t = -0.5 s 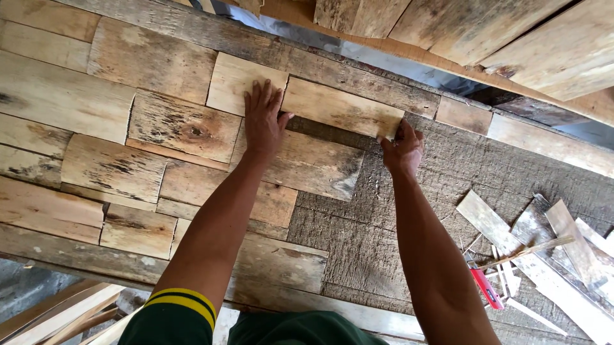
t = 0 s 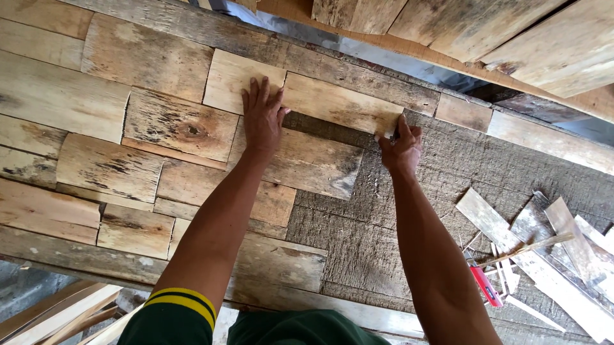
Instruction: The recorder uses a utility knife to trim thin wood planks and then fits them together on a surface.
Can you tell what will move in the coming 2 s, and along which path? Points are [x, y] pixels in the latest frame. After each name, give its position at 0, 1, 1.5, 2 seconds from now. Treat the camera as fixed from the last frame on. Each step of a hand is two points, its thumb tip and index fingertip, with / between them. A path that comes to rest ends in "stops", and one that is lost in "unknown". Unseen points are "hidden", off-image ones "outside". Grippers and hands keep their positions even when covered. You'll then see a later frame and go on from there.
left hand: [288, 107]/[281, 87] [269, 108]/[219, 71] [271, 108]/[217, 71] [274, 110]/[216, 72]

